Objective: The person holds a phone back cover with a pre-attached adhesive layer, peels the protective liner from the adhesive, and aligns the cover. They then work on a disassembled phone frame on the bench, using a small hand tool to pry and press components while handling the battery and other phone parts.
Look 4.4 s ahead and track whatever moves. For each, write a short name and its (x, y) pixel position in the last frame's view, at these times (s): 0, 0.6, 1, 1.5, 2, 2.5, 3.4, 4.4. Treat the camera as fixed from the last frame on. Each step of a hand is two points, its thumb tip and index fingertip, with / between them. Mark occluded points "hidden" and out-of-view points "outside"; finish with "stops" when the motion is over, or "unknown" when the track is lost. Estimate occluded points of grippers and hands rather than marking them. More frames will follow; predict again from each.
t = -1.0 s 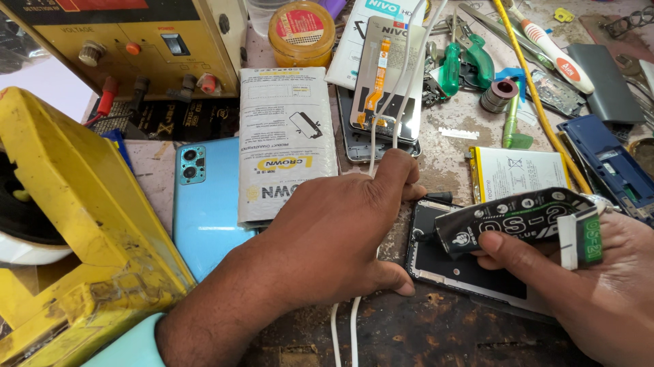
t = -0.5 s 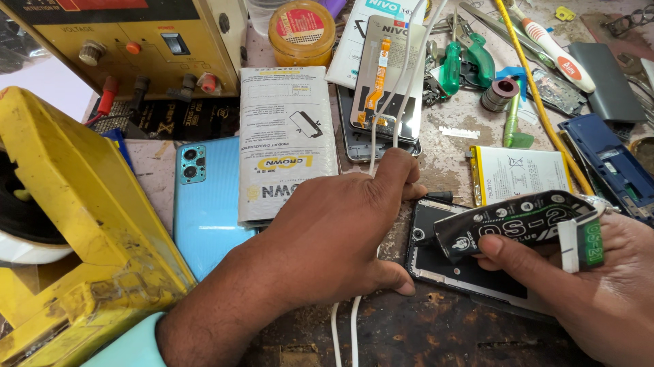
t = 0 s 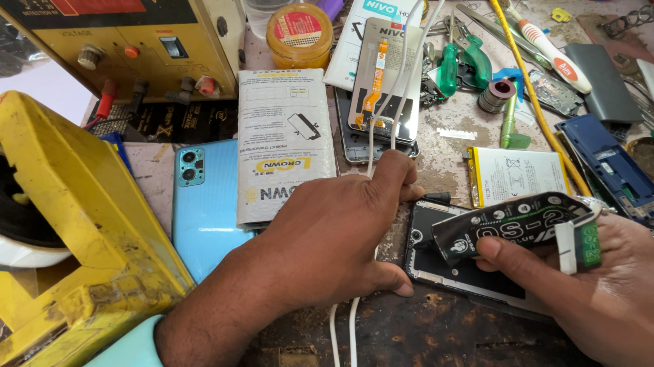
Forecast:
black glue tube: (514, 224) (529, 209) (577, 186) outside outside outside (561, 347) (579, 349)
black and silver phone frame: (478, 258) (483, 259) (492, 261) (535, 256) (596, 298) outside (521, 328) (526, 323)
left hand: (408, 293)/(404, 180) (405, 293)/(401, 179) (409, 291)/(405, 177) (456, 314)/(457, 162) outside/(483, 221) (341, 355)/(500, 288) (394, 287)/(490, 255) (400, 277)/(497, 245)
right hand: (488, 253)/(498, 262) (497, 222)/(506, 216) (558, 200)/(538, 196) outside outside outside (528, 341)/(559, 321) (537, 341)/(566, 312)

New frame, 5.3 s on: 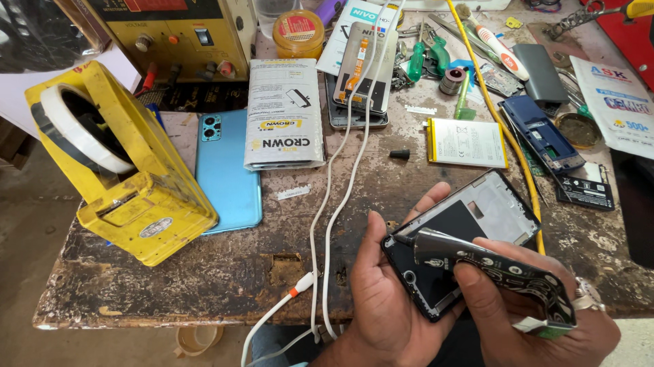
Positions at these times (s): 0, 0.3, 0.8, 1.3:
black glue tube: (496, 271) (494, 273) (496, 275) (508, 269)

